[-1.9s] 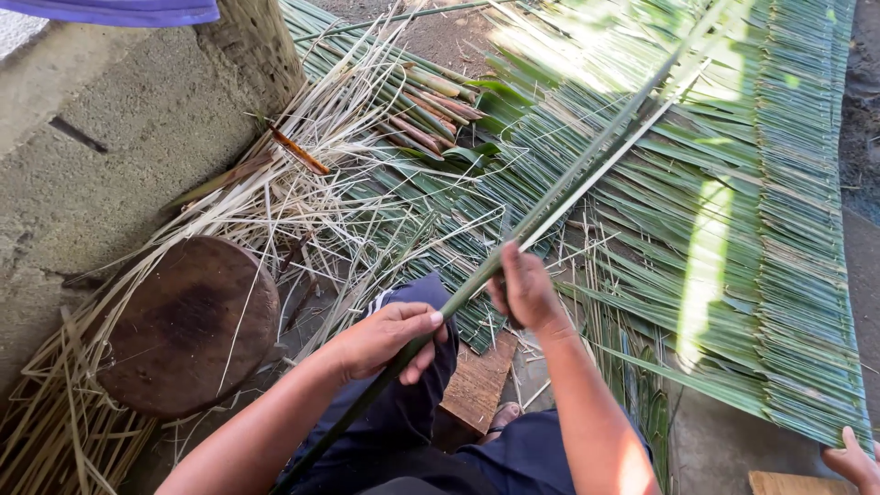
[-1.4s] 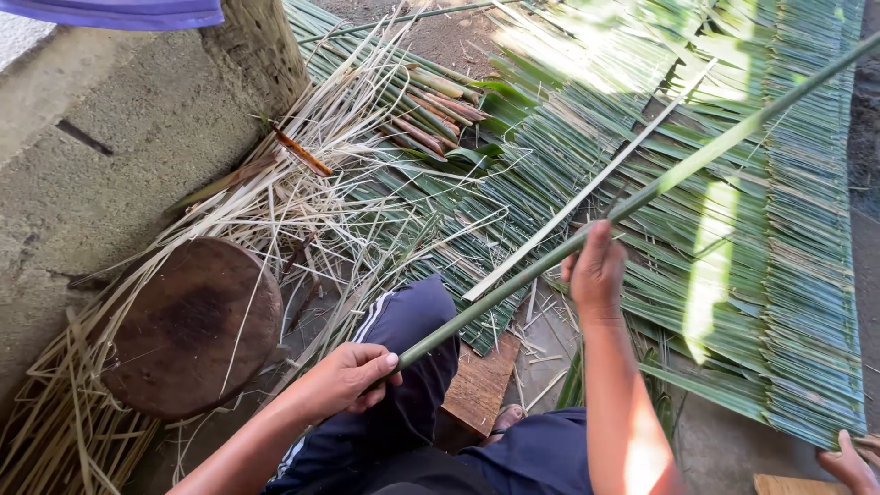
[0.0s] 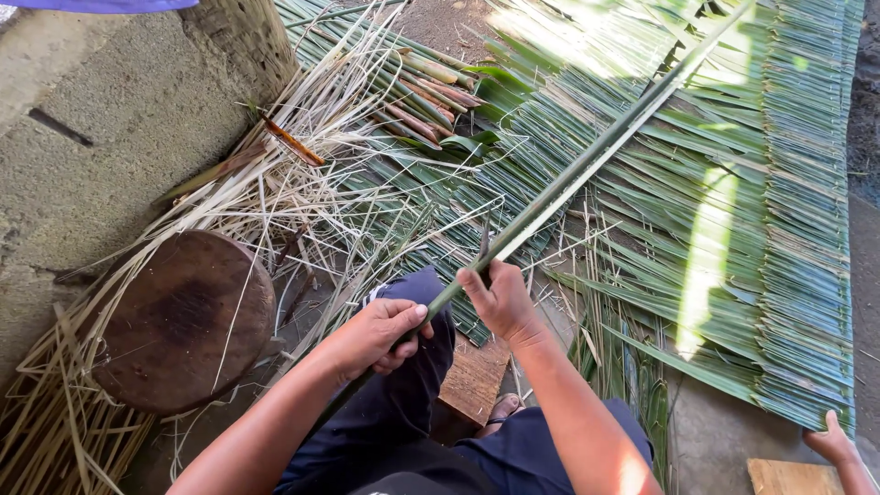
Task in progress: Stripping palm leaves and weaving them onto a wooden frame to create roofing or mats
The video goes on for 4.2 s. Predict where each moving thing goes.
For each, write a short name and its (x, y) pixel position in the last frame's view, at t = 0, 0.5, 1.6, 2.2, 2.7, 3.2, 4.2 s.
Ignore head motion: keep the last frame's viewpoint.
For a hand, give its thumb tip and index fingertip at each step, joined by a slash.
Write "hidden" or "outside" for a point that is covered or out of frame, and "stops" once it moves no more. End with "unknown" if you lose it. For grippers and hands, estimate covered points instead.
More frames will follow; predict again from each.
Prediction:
knife with wooden handle: (484, 257) (557, 224) (553, 248) (522, 234) (481, 252) (482, 258) (599, 218)
long palm stalk strip: (536, 213) (563, 201) (583, 199) (580, 176) (562, 172) (572, 161) (621, 181)
left hand: (424, 309)/(426, 335) (423, 327)/(430, 335) (380, 355)/(380, 386) (406, 332)/(397, 354) (418, 312)/(416, 326) (439, 302)/(435, 310) (457, 366)/(448, 356)
right hand: (463, 268)/(478, 294) (568, 200)/(538, 239) (554, 214)/(540, 269) (498, 232)/(508, 263) (458, 255)/(476, 277) (464, 251)/(471, 288) (602, 193)/(582, 229)

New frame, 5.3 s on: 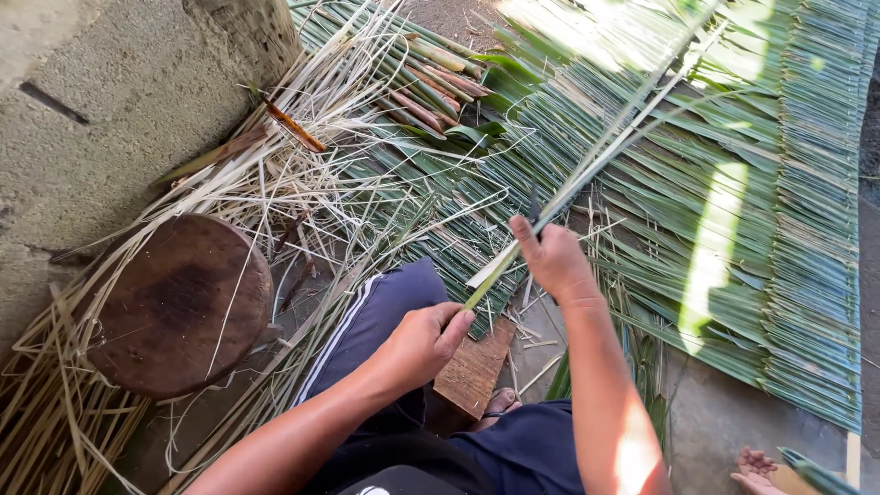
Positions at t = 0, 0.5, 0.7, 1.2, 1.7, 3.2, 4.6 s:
knife with wooden handle: (535, 231) (499, 259) (513, 286) (530, 270) (590, 275) (598, 262) (557, 265)
long palm stalk strip: (591, 159) (565, 193) (574, 192) (575, 204) (600, 245) (576, 201) (583, 203)
left hand: (469, 317)/(474, 318) (480, 316)/(473, 312) (486, 322)/(473, 318) (486, 293)/(483, 305) (391, 270)/(385, 259) (530, 282)/(528, 274) (582, 218)/(587, 223)
right hand: (512, 220)/(526, 260) (478, 250)/(506, 291) (496, 248)/(505, 305) (507, 249)/(520, 289) (582, 236)/(564, 280) (590, 252)/(584, 287) (564, 251)/(560, 287)

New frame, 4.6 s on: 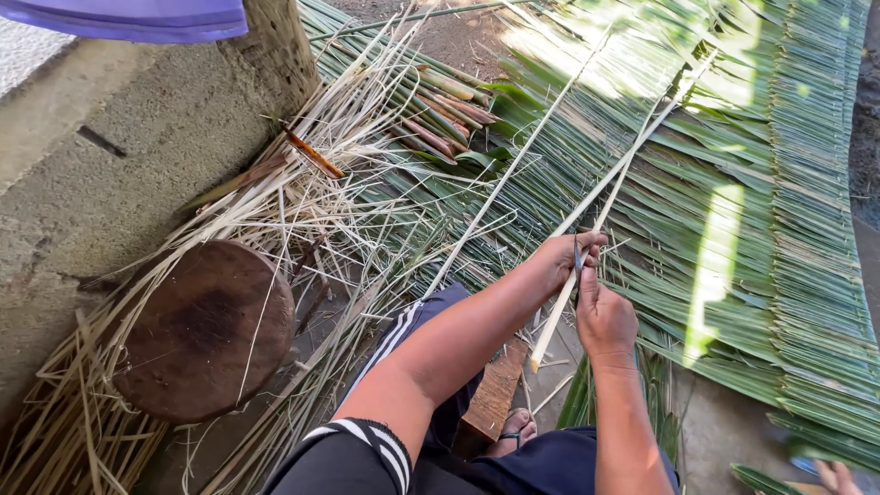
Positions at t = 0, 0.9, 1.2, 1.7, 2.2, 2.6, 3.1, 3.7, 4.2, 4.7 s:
knife with wooden handle: (580, 282) (563, 344) (566, 350) (578, 337) (552, 325) (572, 312) (473, 416) (585, 370) (545, 329) (528, 328)
long palm stalk strip: (600, 223) (580, 225) (581, 227) (580, 220) (586, 240) (600, 237) (572, 228) (599, 241) (604, 217) (551, 200)
left hand: (599, 237)/(604, 242) (587, 227)/(585, 233) (585, 226)/(585, 234) (587, 222)/(593, 228) (593, 234)/(597, 237) (602, 238)/(602, 244) (585, 217)/(591, 222) (604, 255)/(600, 269) (534, 297)/(535, 295) (456, 277)/(467, 255)
right hand: (588, 269)/(582, 303) (560, 334)/(569, 355) (563, 341)/(575, 366) (577, 330)/(580, 360) (547, 317)/(563, 339) (567, 308)/(583, 334) (472, 405)/(500, 413) (594, 344)/(567, 326) (537, 294)/(532, 305) (527, 279)/(513, 283)

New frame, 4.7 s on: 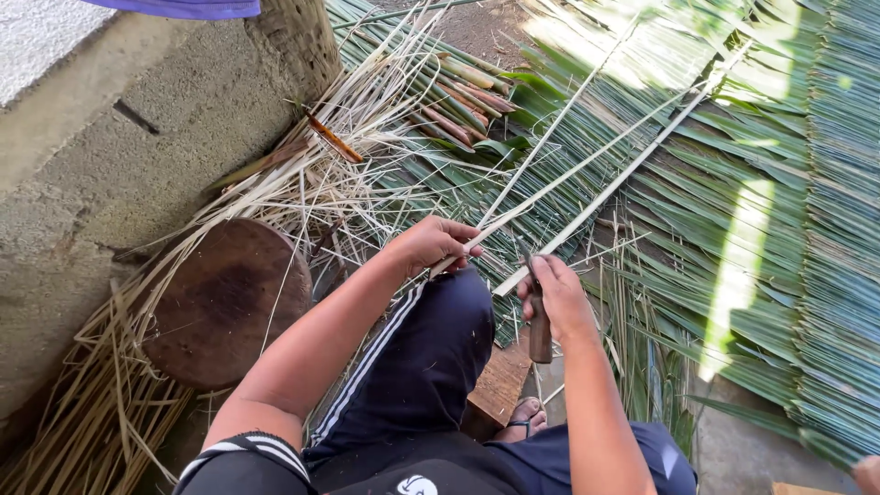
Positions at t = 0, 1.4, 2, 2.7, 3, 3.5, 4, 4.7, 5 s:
knife with wooden handle: (536, 305) (550, 288) (589, 259) (520, 296) (530, 299) (578, 277) (650, 260) (507, 325) (521, 331)
long palm stalk strip: (564, 179) (531, 232) (518, 257) (625, 180) (624, 166) (589, 207) (526, 275) (488, 272) (500, 274)
left hand: (466, 254)/(478, 234) (432, 332)/(448, 302) (342, 404)/(365, 376) (466, 268)/(460, 257) (488, 265)/(492, 268) (426, 320)/(436, 329) (333, 383)/(334, 399) (445, 325)/(452, 343) (451, 337)/(458, 353)
right hand: (536, 257)/(523, 261) (535, 242)/(536, 238) (583, 225)/(571, 208) (511, 248)/(518, 248) (521, 249)/(524, 245) (572, 227)/(570, 222) (655, 210)/(648, 203) (495, 272)/(499, 276) (505, 281)/(508, 283)

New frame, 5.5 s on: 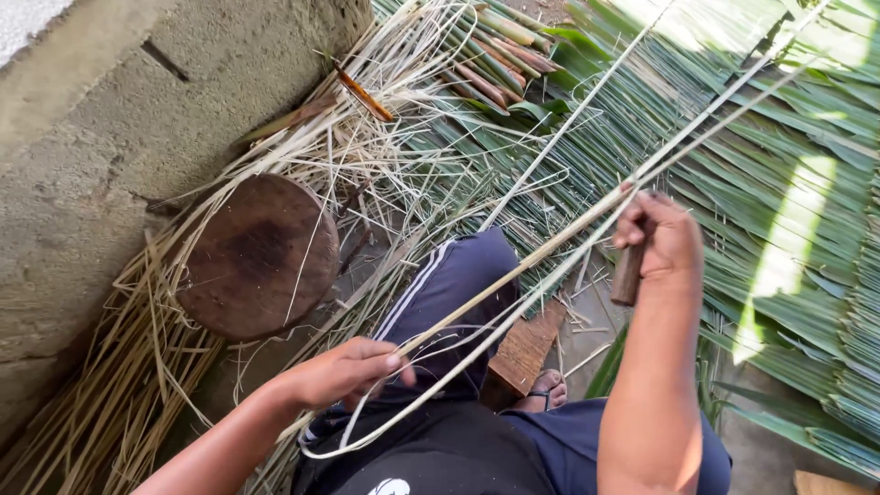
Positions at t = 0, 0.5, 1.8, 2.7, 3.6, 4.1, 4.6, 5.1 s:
knife with wooden handle: (634, 250) (668, 220) (750, 305) (740, 301) (727, 305) (727, 305) (731, 320) (702, 308)
long palm stalk strip: (557, 242) (566, 224) (301, 340) (255, 404) hidden hidden hidden hidden
long flexible white palm shaving: (467, 360) (494, 342) (396, 417) (396, 417) (405, 381) (415, 156) (421, 8) (287, 236)
left hand: (400, 360)/(409, 386) (330, 386)/(337, 412) (268, 368)/(280, 366) (296, 382)/(303, 383) (310, 358)/(385, 352) unknown
right hand: (634, 198)/(623, 189) (664, 170)/(656, 165) (779, 255)/(753, 241) (741, 257)/(735, 254) (719, 262)/(715, 258) (723, 262)/(718, 260) (730, 280)/(726, 279) (690, 278)/(686, 277)

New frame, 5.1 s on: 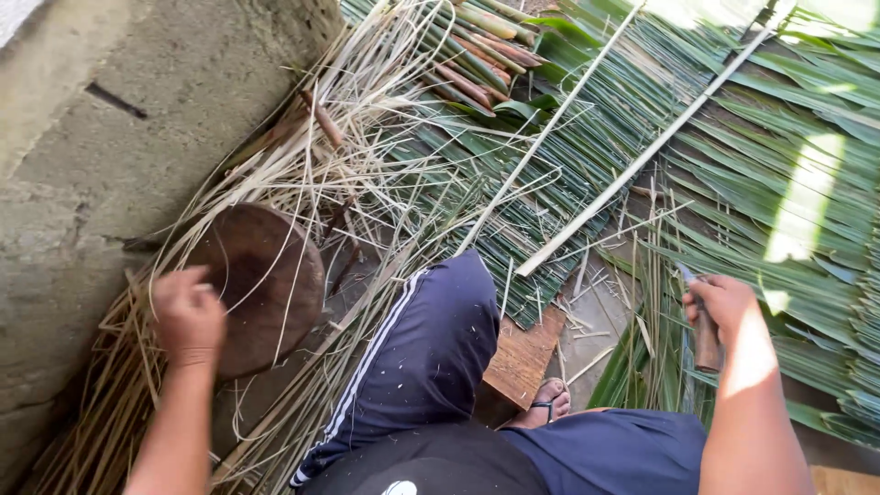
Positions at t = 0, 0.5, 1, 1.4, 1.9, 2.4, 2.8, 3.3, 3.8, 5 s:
knife with wooden handle: (703, 319) (692, 339) (699, 337) (696, 348) (662, 340) (619, 328) (653, 321) (646, 359) (605, 382) (657, 286)
thin pale palm strip: (547, 132) (549, 122) (547, 126) (548, 109) (716, 57) (680, 156) (677, 176) (648, 167) (683, 123) (664, 210)
long flexible white palm shaving: (268, 268) (239, 302) stops
left hand: (202, 289)/(211, 274) (437, 285)/(434, 283) (429, 282)/(427, 283) (436, 250)/(441, 256) (574, 292)/(585, 279) (616, 353)/(623, 346) (644, 204)/(654, 231) (664, 189)/(676, 189) (669, 141)/(688, 157) (670, 209)/(686, 224)
right hand: (689, 288)/(685, 286) (666, 318)/(667, 303) (672, 303)/(667, 293) (676, 331)/(671, 327) (653, 282)/(652, 285) (599, 286)/(622, 278) (657, 273)/(673, 264) (681, 308)/(655, 297) (602, 398)/(580, 387) (641, 270)/(654, 304)

